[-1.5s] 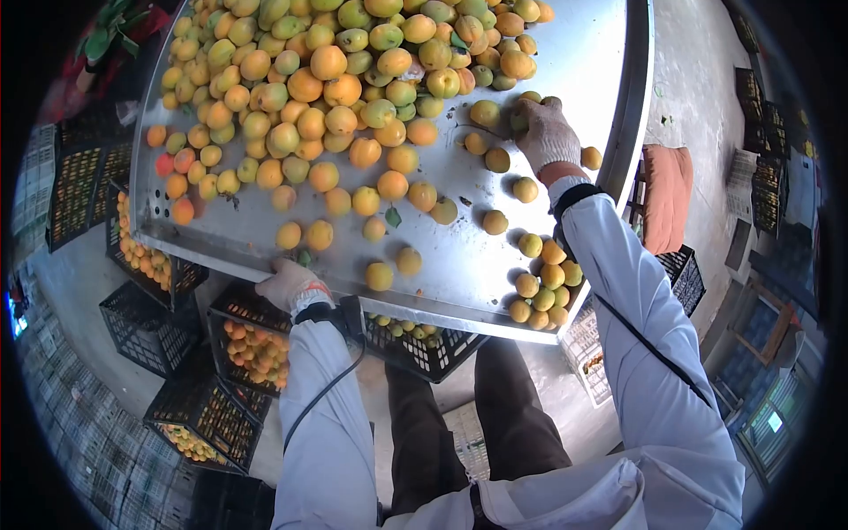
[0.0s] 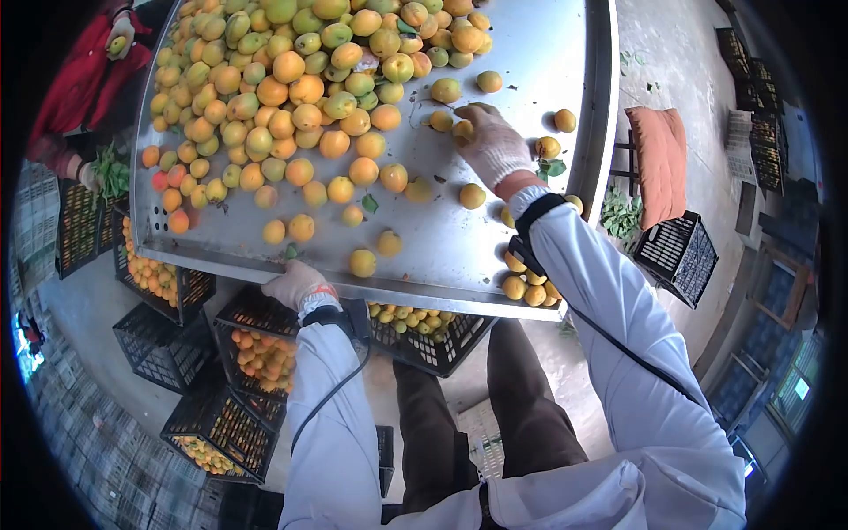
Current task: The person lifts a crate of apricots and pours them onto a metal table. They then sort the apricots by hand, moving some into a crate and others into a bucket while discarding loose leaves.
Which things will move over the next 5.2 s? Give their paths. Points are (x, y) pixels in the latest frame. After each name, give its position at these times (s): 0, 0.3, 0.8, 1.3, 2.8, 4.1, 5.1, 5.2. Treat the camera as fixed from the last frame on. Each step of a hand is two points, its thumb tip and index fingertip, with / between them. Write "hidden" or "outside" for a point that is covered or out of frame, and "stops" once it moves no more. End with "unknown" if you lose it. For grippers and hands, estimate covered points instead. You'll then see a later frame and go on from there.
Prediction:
pair of yellow apricots: (464, 132) (497, 84) (503, 112) hidden hidden hidden hidden hidden
green and orange apricot pair: hidden hidden hidden hidden (548, 187) (472, 386) (487, 364) (480, 370)
green leaf: (551, 167) (551, 167) (551, 167) (551, 167) hidden hidden (416, 410) (422, 412)
left hand: (288, 259)/(278, 282) (284, 262)/(277, 282) (283, 261)/(276, 281) (282, 262)/(276, 283) (280, 260)/(276, 282) (473, 388)/(452, 344) (394, 451)/(393, 429) (396, 453)/(395, 433)
right hand: (462, 139)/(463, 115) (491, 99)/(491, 76) (487, 108)/(493, 89) (510, 313)/(518, 275) (540, 180)/(555, 169) (472, 434)/(465, 376) (477, 366)/(465, 348) (492, 345)/(465, 347)

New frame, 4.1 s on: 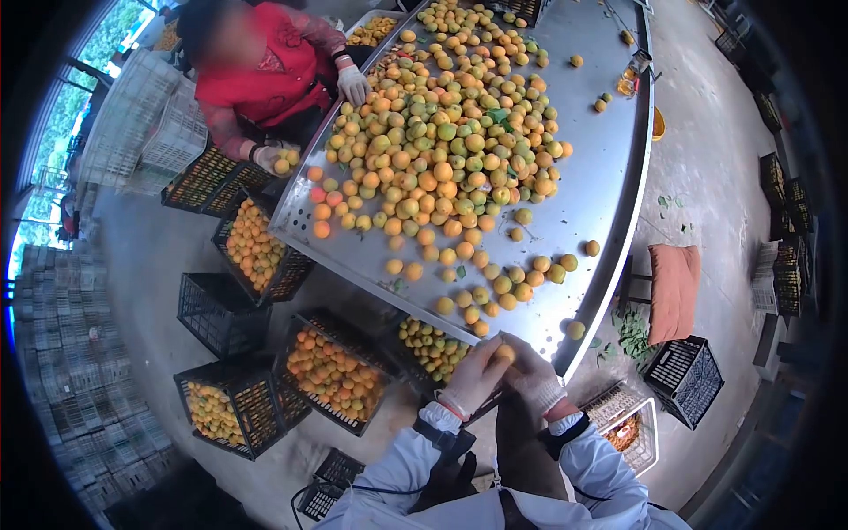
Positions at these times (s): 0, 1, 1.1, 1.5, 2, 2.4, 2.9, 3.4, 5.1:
green and orange apricot pair: (505, 354) (512, 361) (507, 362) (530, 312) (467, 392) hidden hidden hidden hidden
green leaf: hidden (443, 417) (445, 423) (433, 437) (414, 440) hidden hidden hidden hidden
left hand: (504, 358)/(498, 338) (424, 428)/(430, 412) (424, 433)/(429, 418) (410, 443)/(415, 432) (388, 445)/(393, 439) (374, 475)/(363, 469) (361, 437)/(362, 434) (403, 455)/(387, 447) (338, 393)/(324, 372)
right hand: (500, 375)/(504, 340) (507, 356)/(501, 352) (518, 341)/(502, 349) (533, 301)/(525, 306) (453, 379)/(460, 373) (479, 376)/(480, 366) (467, 406)/(475, 395) (565, 384)/(561, 382) (549, 138)/(544, 136)

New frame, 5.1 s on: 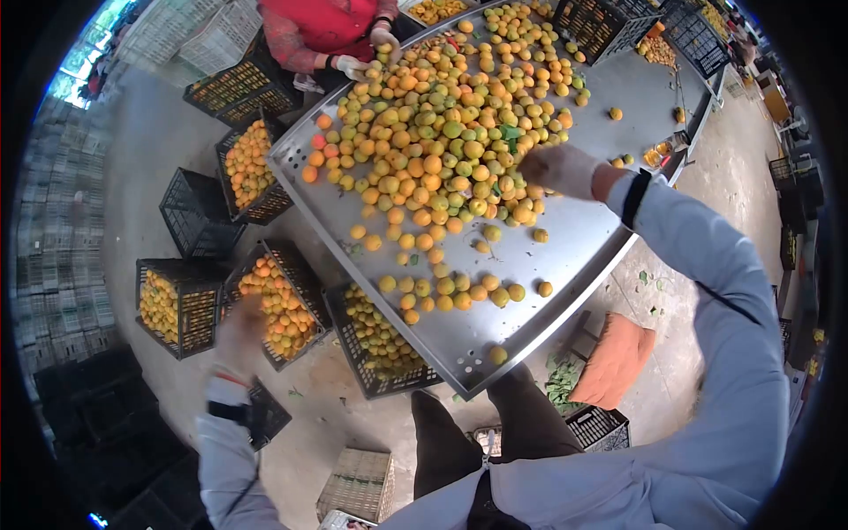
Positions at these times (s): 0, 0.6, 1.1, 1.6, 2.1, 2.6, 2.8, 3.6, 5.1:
orange apricot: hidden hidden hidden hidden (475, 211) (504, 241) (533, 240) (584, 268) hidden
left hand: (257, 323)/(254, 301) (423, 285)/(418, 277) (463, 200)/(450, 189) (472, 215)/(460, 198) (482, 217)/(472, 211) (510, 241)/(500, 236) (543, 245)/(529, 236) (589, 269)/(567, 251) (518, 198)/(519, 183)
right hand: (527, 175)/(527, 170) (573, 223)/(588, 223) (569, 222)/(586, 224) (569, 222)/(586, 223) (569, 221)/(586, 222) (575, 222)/(591, 223) (576, 223)/(591, 222) (694, 204)/(686, 218) (621, 230)/(616, 243)

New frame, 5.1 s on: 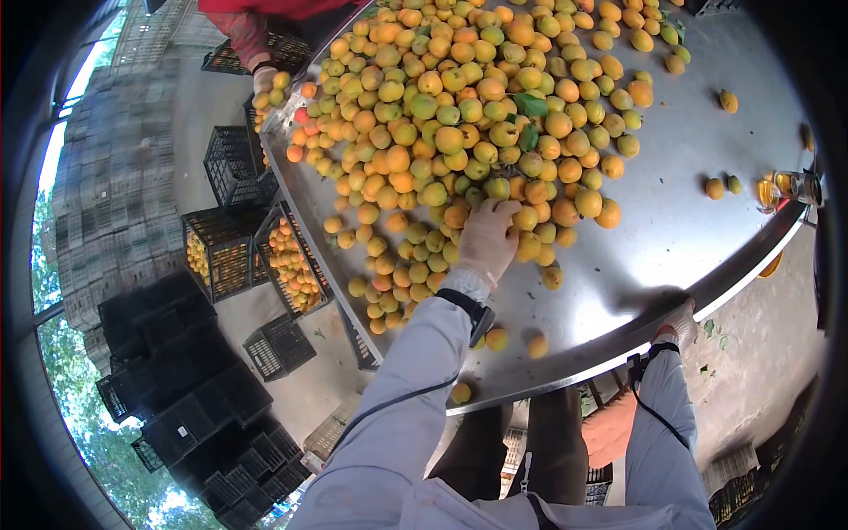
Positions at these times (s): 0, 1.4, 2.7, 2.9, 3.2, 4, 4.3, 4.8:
handful of greenish apricots: hidden (465, 136) (341, 369) (346, 371) (345, 373) hidden hidden hidden
left hand: (511, 227)/(517, 203) (479, 162)/(460, 131) (322, 355)/(322, 353) (323, 356)/(322, 361) (326, 361)/(324, 363) (485, 250)/(477, 232) (430, 206)/(414, 189) (405, 211)/(402, 206)
right hand: (686, 293)/(674, 303) (688, 297)/(678, 303) (693, 284)/(688, 277) (695, 283)/(690, 278) (690, 294)/(691, 292) (693, 296)/(681, 302) stops

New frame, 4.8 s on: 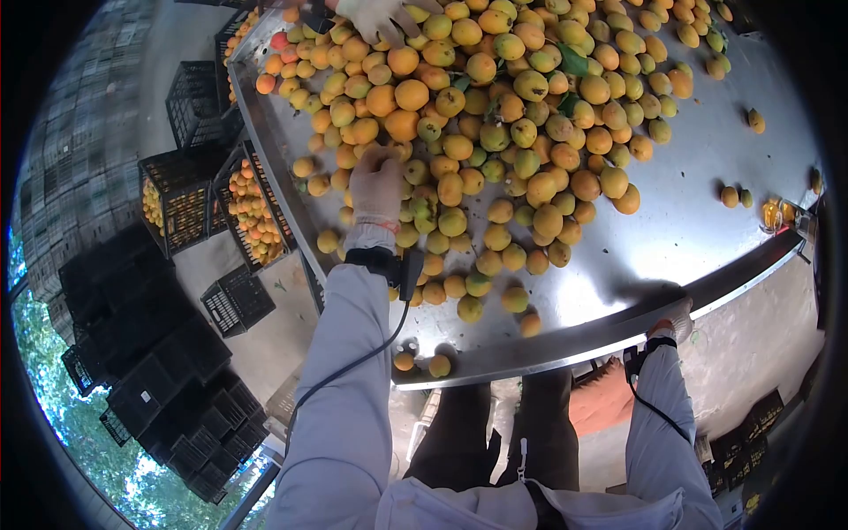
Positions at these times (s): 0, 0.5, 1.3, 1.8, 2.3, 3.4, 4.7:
handful of yellow apricots: (395, 156) (412, 167) (434, 154) (329, 301) hidden hidden hidden
handful of green apricots: hidden hidden hidden (440, 207) hidden (406, 210) (413, 239)
left hand: (400, 156)/(395, 150) (419, 151)/(412, 147) (436, 164)/(419, 152) (312, 297)/(301, 293) (450, 215)/(442, 199) (396, 231)/(384, 208) (420, 253)/(411, 238)

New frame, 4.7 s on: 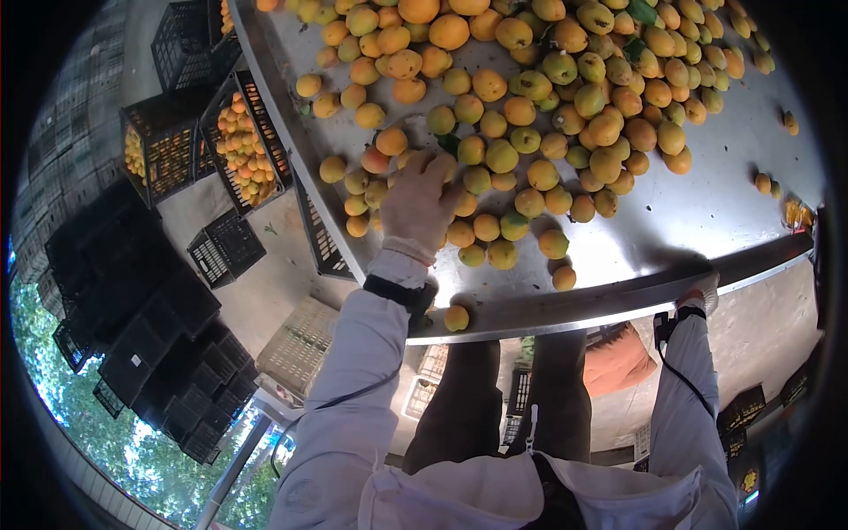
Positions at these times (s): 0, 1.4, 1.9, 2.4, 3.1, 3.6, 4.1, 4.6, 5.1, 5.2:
handful of yellow-green apricots: hidden (408, 207) (429, 123) (448, 130) (505, 132) (310, 240) hidden hidden hidden hidden
pair of yellow-orange apricots: hidden hidden hidden hidden hidden (395, 180) (391, 182) (413, 209) (515, 157) (479, 155)
left hand: (456, 184)/(446, 166) (420, 197)/(406, 176) (450, 125)/(429, 114) (471, 143)/(442, 129) (525, 155)/(496, 116) (330, 233)/(304, 220) (390, 192)/(375, 174) (420, 184)/(422, 182) (515, 144)/(513, 131) (486, 133)/(494, 126)

